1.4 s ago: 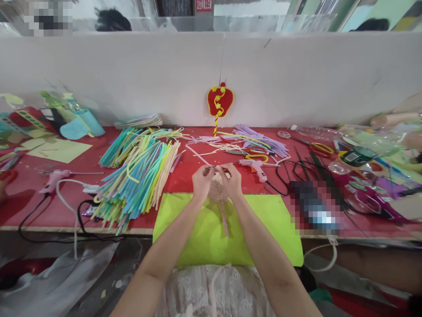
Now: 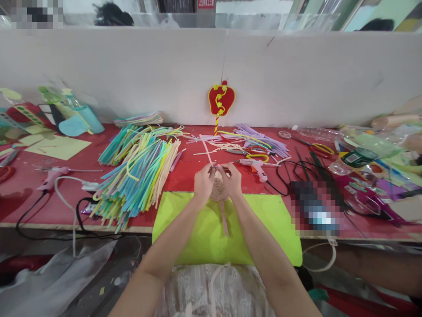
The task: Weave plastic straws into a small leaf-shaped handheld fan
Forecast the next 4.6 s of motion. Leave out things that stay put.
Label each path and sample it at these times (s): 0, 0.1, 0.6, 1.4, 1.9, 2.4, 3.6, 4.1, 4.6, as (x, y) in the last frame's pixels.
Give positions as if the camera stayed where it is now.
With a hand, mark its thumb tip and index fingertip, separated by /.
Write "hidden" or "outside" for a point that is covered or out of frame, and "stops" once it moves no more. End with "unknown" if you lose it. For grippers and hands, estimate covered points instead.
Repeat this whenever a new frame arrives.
pink pipe cleaner strand: (211, 162) (211, 162) (212, 162) (215, 162) (217, 162) (215, 164) (216, 170) (223, 165) (222, 164)
left hand: (216, 169)/(217, 165) (216, 169)/(217, 164) (215, 169)/(213, 160) (214, 169)/(212, 160) (214, 170)/(217, 162) (211, 164)/(212, 165) (218, 166)/(219, 166) (225, 169)/(227, 165) (222, 169)/(225, 166)
right hand: (220, 167)/(218, 168) (220, 167)/(218, 168) (219, 167)/(216, 169) (218, 168)/(216, 169) (218, 167)/(216, 168) (219, 169)/(215, 169) (224, 167)/(222, 164) stops

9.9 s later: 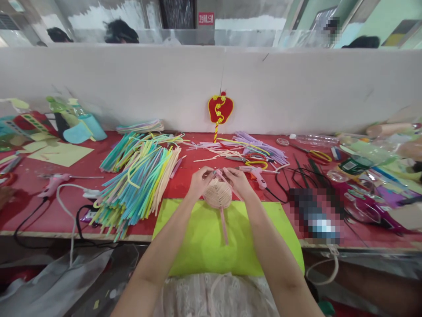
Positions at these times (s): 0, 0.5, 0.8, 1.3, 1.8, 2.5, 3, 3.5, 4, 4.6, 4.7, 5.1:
pink pipe cleaner strand: (220, 173) (219, 176) (220, 176) (223, 169) (227, 164) (225, 167) stops
left hand: (215, 173)/(216, 173) (216, 175)/(216, 174) (215, 176)/(217, 174) (225, 179)/(222, 168) (225, 172)/(228, 163) (218, 173)/(225, 166) (219, 174)/(223, 169) (221, 173)/(222, 170) (221, 173)/(224, 168) stops
right hand: (225, 170)/(219, 172) (221, 175)/(219, 174) (221, 176)/(220, 176) (227, 169)/(225, 168) (231, 167)/(229, 165) (230, 169)/(228, 168) stops

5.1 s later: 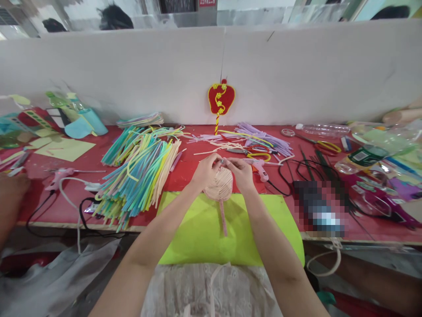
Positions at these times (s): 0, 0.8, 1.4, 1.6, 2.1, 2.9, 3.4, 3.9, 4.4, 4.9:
pink pipe cleaner strand: (222, 162) (214, 171) (213, 174) (213, 175) (214, 177) (216, 176) (216, 177) stops
left hand: (222, 163)/(223, 164) (215, 171)/(215, 173) (212, 171)/(211, 174) (212, 171)/(212, 174) (216, 176)/(217, 177) (217, 176)/(215, 181) (214, 173)/(216, 176) (212, 172)/(215, 173) (213, 175)/(216, 172) (214, 177)/(218, 172)
right hand: (227, 163)/(225, 160) (220, 166)/(218, 166) (214, 170)/(213, 169) (215, 170)/(214, 170) (215, 172)/(216, 178) (216, 169)/(218, 177) stops

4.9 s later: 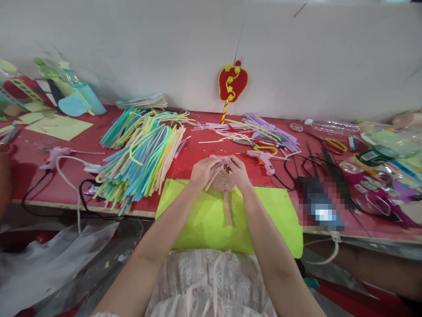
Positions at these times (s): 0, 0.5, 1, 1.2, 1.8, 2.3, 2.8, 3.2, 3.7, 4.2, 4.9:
pink pipe cleaner strand: (220, 167) (218, 159) (217, 158) (217, 159) (216, 157) (213, 156) (216, 154) (222, 156) (222, 157) (225, 158) (223, 161)
left hand: (221, 166)/(225, 161) (220, 160)/(221, 158) (219, 159)/(219, 159) (219, 158)/(219, 158) (216, 159)/(217, 160) (216, 158)/(215, 159) (215, 158)/(216, 154) (217, 161)/(222, 155) (218, 162)/(223, 156) (218, 163)/(224, 158) (219, 165)/(227, 164)
right hand: (226, 158)/(225, 165) (229, 156)/(225, 161) (228, 156)/(223, 162) (229, 156)/(224, 162) (222, 161)/(218, 161) (220, 161)/(218, 162) (221, 160)/(217, 162) (223, 159)/(219, 164) (225, 159)/(223, 165) (223, 161)/(221, 165) (224, 163)/(223, 168)

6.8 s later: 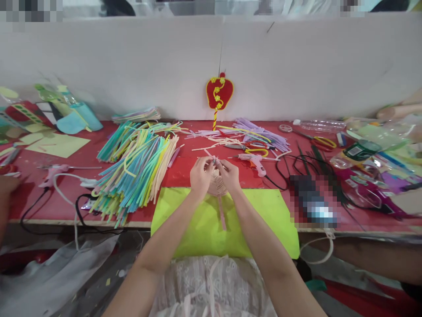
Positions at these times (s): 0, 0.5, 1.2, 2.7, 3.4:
left hand: (214, 162)/(214, 160) (212, 169)/(215, 165) (210, 173)/(214, 169) (208, 167)/(208, 165) (207, 168)/(208, 167)
right hand: (218, 161)/(213, 165) (217, 163)/(217, 170) (215, 167)/(217, 173) (214, 164)/(211, 165) (215, 165)/(212, 163)

